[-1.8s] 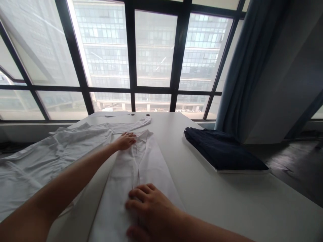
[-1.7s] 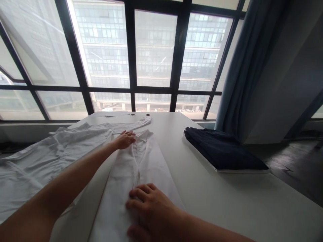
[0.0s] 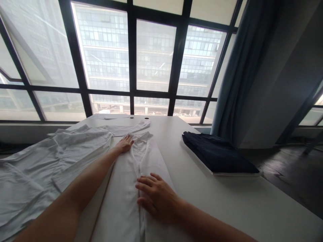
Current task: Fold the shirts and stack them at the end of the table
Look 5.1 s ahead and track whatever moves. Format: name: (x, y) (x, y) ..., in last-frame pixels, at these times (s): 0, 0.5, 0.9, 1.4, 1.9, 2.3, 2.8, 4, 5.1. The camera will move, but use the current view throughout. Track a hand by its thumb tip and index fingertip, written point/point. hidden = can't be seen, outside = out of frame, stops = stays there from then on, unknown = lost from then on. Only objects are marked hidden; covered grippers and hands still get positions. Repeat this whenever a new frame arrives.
white shirt: (137, 180) (139, 202) (138, 213) (136, 207) (137, 224) (136, 192) (138, 187) (134, 189) (140, 182)
left hand: (133, 141)/(132, 138) (117, 190)/(121, 173) outside outside/(115, 218) unknown
right hand: (138, 201)/(134, 188) (172, 180)/(163, 167) (172, 188)/(162, 172) (172, 187)/(161, 173) (168, 196)/(163, 197) (158, 166)/(160, 172) (160, 170)/(163, 166) (136, 196)/(140, 174) (142, 155)/(146, 147)

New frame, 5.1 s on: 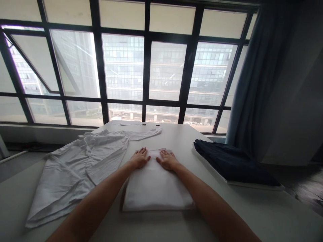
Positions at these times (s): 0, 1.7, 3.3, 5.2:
white shirt: (156, 180) hidden (233, 162) (233, 162)
white shirt: (83, 167) (83, 167) (84, 171) (151, 188)
left hand: (150, 157)/(148, 151) (144, 174)/(144, 166) (134, 177)/(133, 171) (145, 170)/(141, 160)

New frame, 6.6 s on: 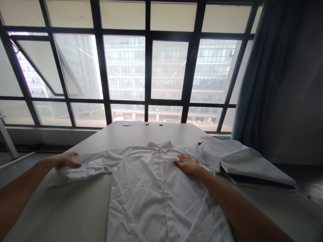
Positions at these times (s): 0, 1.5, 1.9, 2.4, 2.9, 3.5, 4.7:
white shirt: (160, 188) (156, 184) (151, 187) (157, 193) (155, 196) (157, 195) (159, 197)
right hand: (173, 161)/(178, 155) (169, 159)/(173, 150) (165, 172)/(167, 164) (176, 194)/(174, 190) (210, 188)/(218, 193) (159, 181)/(162, 179) (158, 172)/(159, 175)

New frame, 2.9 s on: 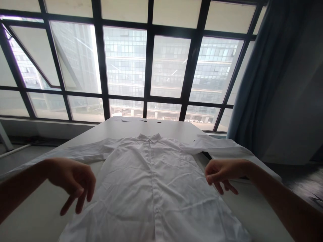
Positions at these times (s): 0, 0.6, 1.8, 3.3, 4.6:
left hand: (85, 190)/(91, 204) (147, 190)/(151, 178) (156, 166)/(150, 169) (153, 163)/(152, 165) unknown
right hand: (204, 179)/(211, 185) (156, 174)/(159, 173) (156, 166)/(156, 168) (157, 164)/(157, 168) (155, 152)/(154, 155)

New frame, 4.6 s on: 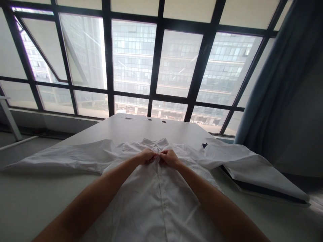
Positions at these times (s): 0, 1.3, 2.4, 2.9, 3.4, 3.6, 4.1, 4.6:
white shirt: (159, 188) (160, 192) (157, 182) (157, 183) (156, 181) (158, 183) (157, 185) (158, 189)
right hand: (160, 155)/(159, 157) (160, 155)/(160, 159) (168, 153)/(173, 148) (174, 155)/(177, 154) (176, 156)/(178, 156) (176, 155)/(176, 154) (156, 154)/(159, 158) unknown

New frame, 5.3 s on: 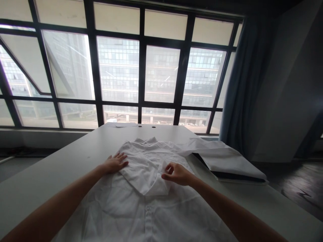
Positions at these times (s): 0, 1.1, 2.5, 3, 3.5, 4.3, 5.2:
white shirt: (146, 188) (147, 189) (148, 185) (148, 191) (147, 190) (145, 202) (143, 199)
left hand: (129, 162)/(127, 156) (144, 168)/(143, 159) (130, 149)/(128, 145) (129, 155)/(127, 149) (123, 162)/(122, 156) (121, 185)/(124, 171) (124, 181)/(124, 179)
right hand: (161, 175)/(166, 171) (145, 207)/(142, 180) (147, 215)/(141, 183) (184, 148)/(189, 149) (214, 136)/(215, 132) (158, 187)/(150, 180) (168, 172)/(165, 171)

